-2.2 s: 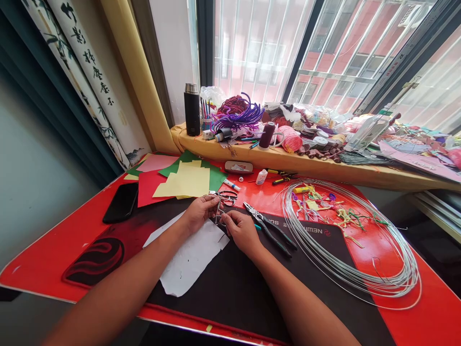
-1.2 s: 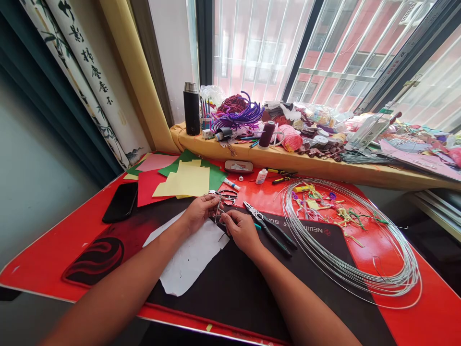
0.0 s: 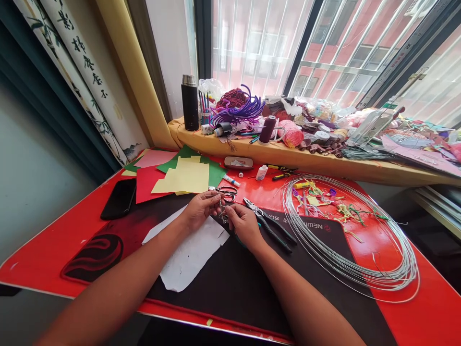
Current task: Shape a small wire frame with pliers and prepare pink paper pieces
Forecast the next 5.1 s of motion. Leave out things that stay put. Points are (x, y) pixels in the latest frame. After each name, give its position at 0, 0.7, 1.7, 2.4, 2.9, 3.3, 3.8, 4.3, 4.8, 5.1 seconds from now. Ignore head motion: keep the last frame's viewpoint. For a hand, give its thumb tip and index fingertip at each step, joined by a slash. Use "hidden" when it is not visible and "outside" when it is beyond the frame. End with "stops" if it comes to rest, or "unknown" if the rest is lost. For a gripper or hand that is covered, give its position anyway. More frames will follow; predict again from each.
small wire frame: (223, 210) (220, 207) (214, 202) (215, 202) (216, 203) (220, 209) (225, 209) (223, 205) stops
left hand: (222, 197)/(224, 196) (220, 195)/(222, 195) (211, 185)/(214, 185) (212, 187)/(214, 186) (214, 188)/(215, 189) (221, 196)/(221, 196) (225, 204)/(227, 199) (223, 200)/(223, 197) (219, 193)/(223, 195) (217, 190)/(223, 197)
right hand: (225, 205)/(224, 216) (226, 204)/(224, 214) (221, 216)/(222, 203) (227, 221)/(221, 213) (229, 209)/(224, 205) (234, 200)/(232, 201) (238, 197)/(236, 206) stops

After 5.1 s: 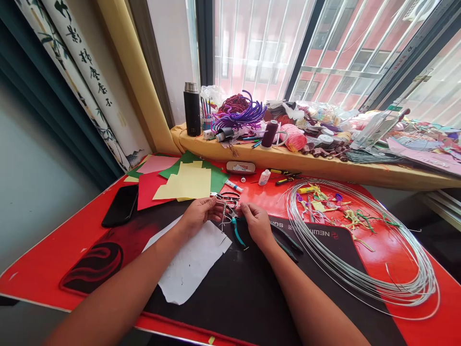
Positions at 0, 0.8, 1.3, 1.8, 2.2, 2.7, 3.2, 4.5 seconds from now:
left hand: (220, 197)/(225, 204) (220, 198)/(228, 203) (217, 194)/(229, 205) (222, 200)/(229, 205) (224, 204)/(225, 203) stops
right hand: (241, 203)/(236, 212) (230, 213)/(228, 219) (230, 214)/(230, 219) (229, 214)/(230, 220) (228, 215)/(228, 222) (228, 215)/(229, 223) (225, 219)/(226, 224) (225, 219)/(226, 223)

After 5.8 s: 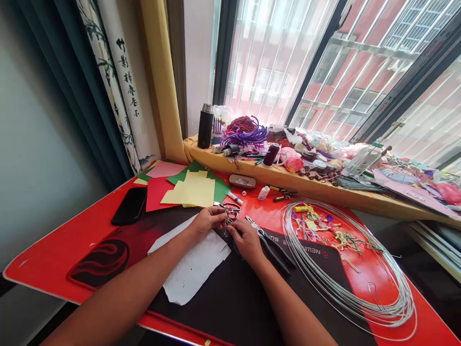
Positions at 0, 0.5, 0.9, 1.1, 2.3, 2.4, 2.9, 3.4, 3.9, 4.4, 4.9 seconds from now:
left hand: (230, 215)/(230, 214) (223, 204)/(226, 209) (226, 207)/(230, 213) (226, 208)/(230, 213) (225, 206)/(230, 212) (226, 207)/(231, 212) (228, 210)/(232, 213) (229, 211)/(231, 213) (229, 212)/(231, 214) (230, 216)/(232, 214) (231, 217)/(232, 215)

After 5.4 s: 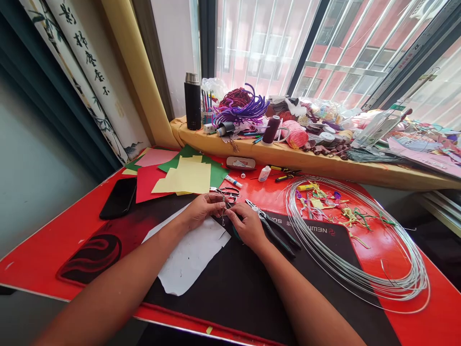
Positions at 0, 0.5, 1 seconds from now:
left hand: (227, 204)/(228, 201) (193, 136)/(186, 129) (201, 108)/(182, 97)

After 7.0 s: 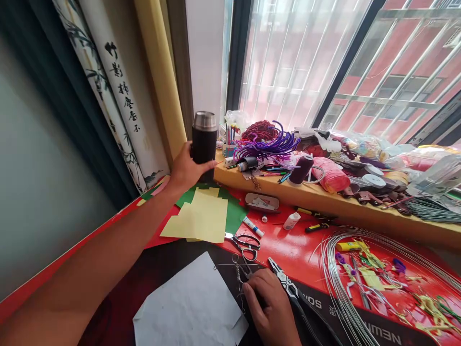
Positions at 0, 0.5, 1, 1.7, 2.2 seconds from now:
small wire frame: (238, 279) (238, 271) (248, 272) (246, 285) (243, 275)
black thermos with steel top: (204, 147) (215, 135) (220, 144) stops
left hand: (219, 170)/(204, 152) (226, 147)/(212, 135) (238, 199)/(231, 185) (256, 271)/(253, 262) (244, 256)/(248, 258)
right hand: (247, 281)/(247, 294) (247, 278)/(246, 288) (254, 274)/(250, 289) (252, 278)/(248, 291) (252, 279)/(250, 291)

